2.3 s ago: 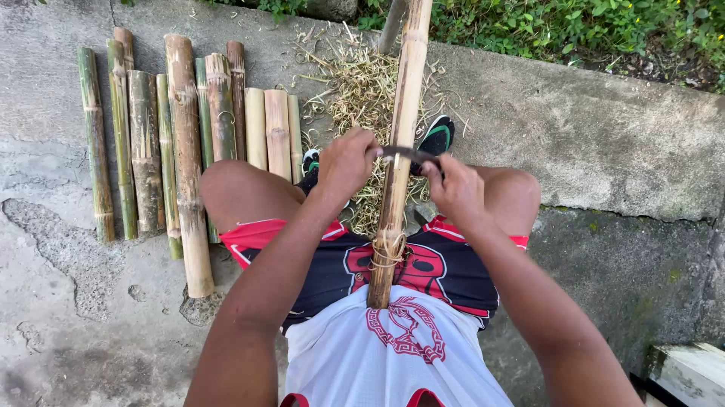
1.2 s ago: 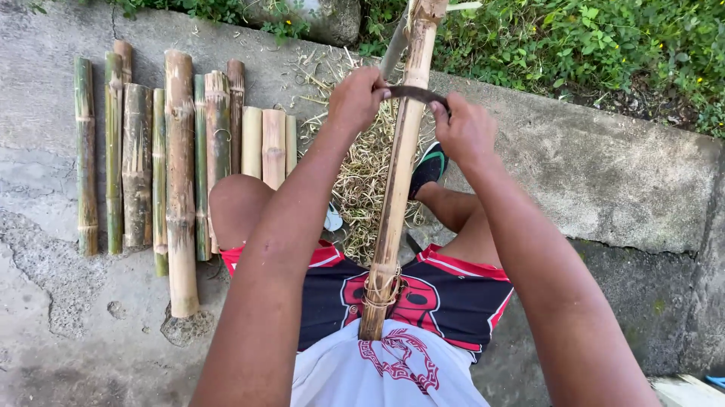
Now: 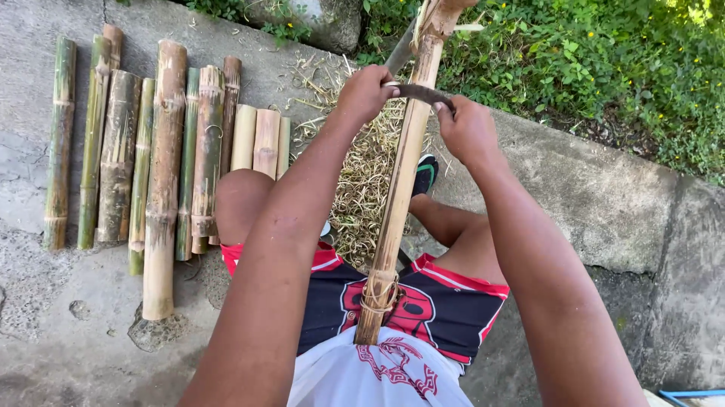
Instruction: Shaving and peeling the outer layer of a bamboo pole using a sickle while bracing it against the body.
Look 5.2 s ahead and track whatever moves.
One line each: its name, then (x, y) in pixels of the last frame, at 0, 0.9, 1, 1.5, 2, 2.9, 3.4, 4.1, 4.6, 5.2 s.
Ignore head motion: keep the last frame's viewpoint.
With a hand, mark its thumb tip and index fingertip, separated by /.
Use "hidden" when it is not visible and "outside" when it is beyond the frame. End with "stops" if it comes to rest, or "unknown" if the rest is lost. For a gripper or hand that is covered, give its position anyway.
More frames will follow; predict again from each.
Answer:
curved sickle with dark handle: (424, 94) (399, 252) (405, 206) (415, 103) (397, 219) (411, 187) (402, 243) (391, 243) (421, 160) (443, 46)
left hand: (399, 89)/(389, 90) (364, 251)/(360, 251) (372, 203)/(369, 190) (385, 102)/(380, 103) (366, 214)/(362, 216) (375, 186)/(366, 186) (368, 239)/(362, 238) (363, 240)/(360, 242) (390, 154)/(382, 156) (409, 38)/(401, 42)
right hand: (439, 104)/(448, 115) (418, 263)/(426, 266) (423, 216)/(433, 227) (430, 111)/(443, 122) (409, 229)/(420, 231) (424, 197)/(441, 208) (424, 252)/(435, 258) (407, 254)/(422, 260) (438, 174)/(443, 182) (458, 57)/(465, 70)

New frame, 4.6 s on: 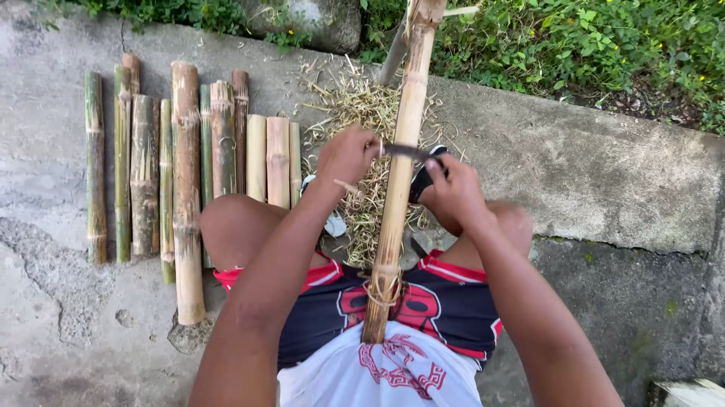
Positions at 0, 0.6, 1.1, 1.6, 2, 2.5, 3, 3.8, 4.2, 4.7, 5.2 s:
curved sickle with dark handle: (412, 153) (427, 35) (429, 59) (434, 89) (437, 38) (440, 84) (437, 72) (430, 87) (422, 105) (423, 44) (401, 148)
left hand: (380, 150)/(373, 152) (392, 32)/(385, 37) (392, 55)/(387, 60) (398, 84)/(391, 91) (398, 38)/(392, 41) (404, 75)/(395, 77) (396, 71)/(389, 75) (392, 86)/(388, 89) (383, 109)/(378, 115) (392, 41)/(385, 44) (368, 149)/(360, 144)
right hand: (429, 165)/(437, 173) (443, 45)/(453, 57) (444, 64)/(451, 77) (444, 96)/(451, 108) (448, 46)/(458, 54) (447, 93)/(455, 103) (447, 81)/(453, 94) (442, 91)/(453, 102) (437, 111)/(444, 118) (438, 50)/(451, 62) (416, 153)/(427, 161)

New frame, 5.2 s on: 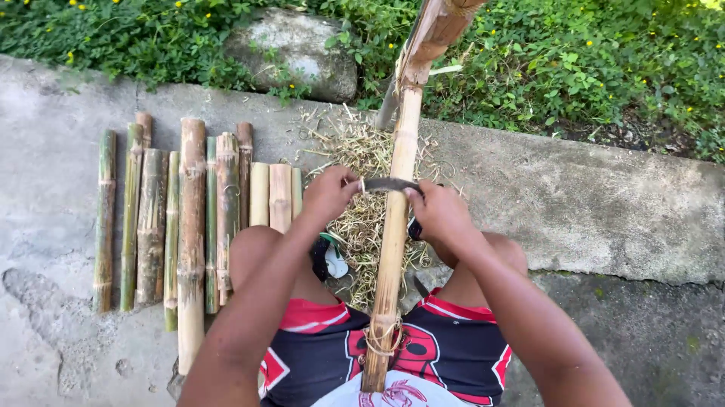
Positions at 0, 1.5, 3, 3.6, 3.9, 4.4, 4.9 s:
curved sickle with dark handle: (395, 184) (415, 82) (417, 136) (426, 89) (414, 151) (431, 93) (424, 134)
left hand: (362, 186)/(355, 182) (392, 76)/(377, 77) (388, 126)/(374, 124) (390, 84)/(378, 87) (374, 146)/(369, 153) (404, 83)/(390, 79) (404, 127)/(392, 114)
right hand: (409, 190)/(422, 196) (431, 92)/(439, 106) (427, 147)/(432, 159) (433, 96)/(442, 107) (427, 156)/(437, 168) (438, 100)/(445, 109) (430, 147)/(429, 152)

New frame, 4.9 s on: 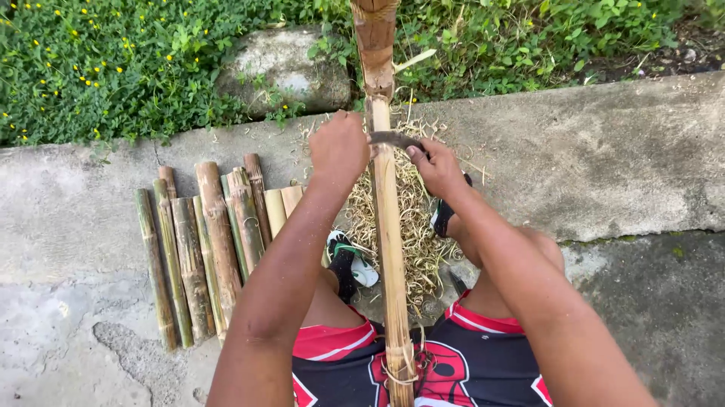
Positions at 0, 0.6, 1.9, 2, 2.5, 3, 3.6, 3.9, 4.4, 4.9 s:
curved sickle with dark handle: (398, 139) (402, 172) (457, 237) (468, 238) (497, 221) (404, 140) (380, 72) (391, 108) (392, 90) (396, 83)
long shaved bamboo pole: (389, 220) (389, 220) (398, 217) (398, 218) (395, 207) (399, 215) stops
left hand: (371, 140)/(354, 130) (362, 168)/(346, 172) (397, 274)/(389, 258) (407, 279)/(404, 266) (410, 271)/(392, 257) (375, 183)/(353, 161) (350, 69)/(336, 73) (354, 106)/(344, 111) (358, 89)/(348, 87) (367, 77)/(350, 71)
right hand: (410, 149)/(413, 153) (413, 176)/(426, 184) (487, 270)/(473, 286) (498, 271)/(481, 287) (516, 252)/(499, 265) (429, 160)/(429, 175) (397, 79)/(410, 88) (407, 114)/(423, 125) (406, 96)/(419, 103) (407, 90)/(414, 103)

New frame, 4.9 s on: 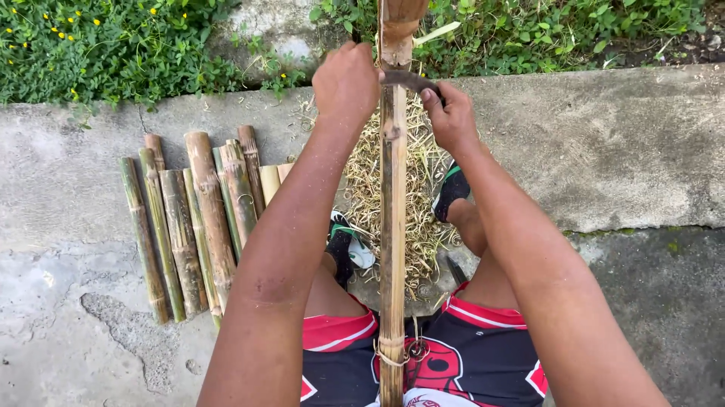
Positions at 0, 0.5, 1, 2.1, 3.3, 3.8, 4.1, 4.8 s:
curved sickle with dark handle: (412, 81) (415, 116) (411, 96) (410, 144) (407, 313) (405, 324) (408, 392) (402, 388)
long thin bamboo strip: hidden hidden hidden hidden outside outside (391, 352) (329, 360)
left hand: (382, 73)/(364, 64) (366, 121)/(357, 124) (371, 89)/(357, 90) (368, 139)/(358, 146) (365, 316)/(362, 316) (366, 329)/(359, 329) (366, 398)/(360, 394) outside
right hand: (424, 90)/(430, 103) (429, 124)/(436, 131) (425, 102)/(439, 115) (425, 153)/(438, 159) (425, 318)/(445, 319) (426, 335)/(443, 336) (424, 395)/(434, 391) (421, 399)/(432, 397)

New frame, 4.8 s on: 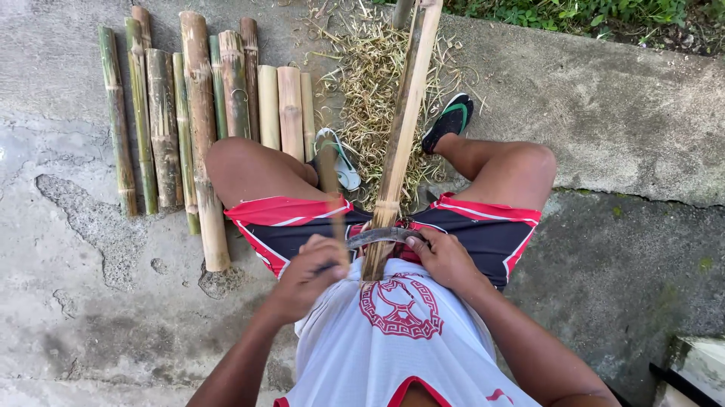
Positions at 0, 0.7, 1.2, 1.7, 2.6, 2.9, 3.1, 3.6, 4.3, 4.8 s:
curved sickle with dark handle: (392, 234) (428, 86) (444, 18) (430, 128) (428, 34) (431, 6) (428, 29) (405, 154) (433, 9) (429, 50)
long thin bamboo strip: (333, 194) (126, 51) (96, 31) stops
left hand: (346, 272)/(344, 271) (395, 78)/(385, 84) (415, 2)/outside (396, 121)/(380, 127) (392, 34)/(386, 40) (399, 6)/(389, 11) (393, 25)/(387, 32) (368, 148)/(362, 153) (404, 8)/(393, 5) (392, 44)/(386, 52)
right hand: (409, 240)/(417, 245) (443, 94)/(451, 108) (456, 32)/(457, 49) (441, 134)/(448, 145) (441, 40)/(450, 58) (445, 15)/(457, 31) (443, 35)/(457, 53) (419, 164)/(437, 174) (449, 18)/(460, 30) (444, 60)/(457, 76)

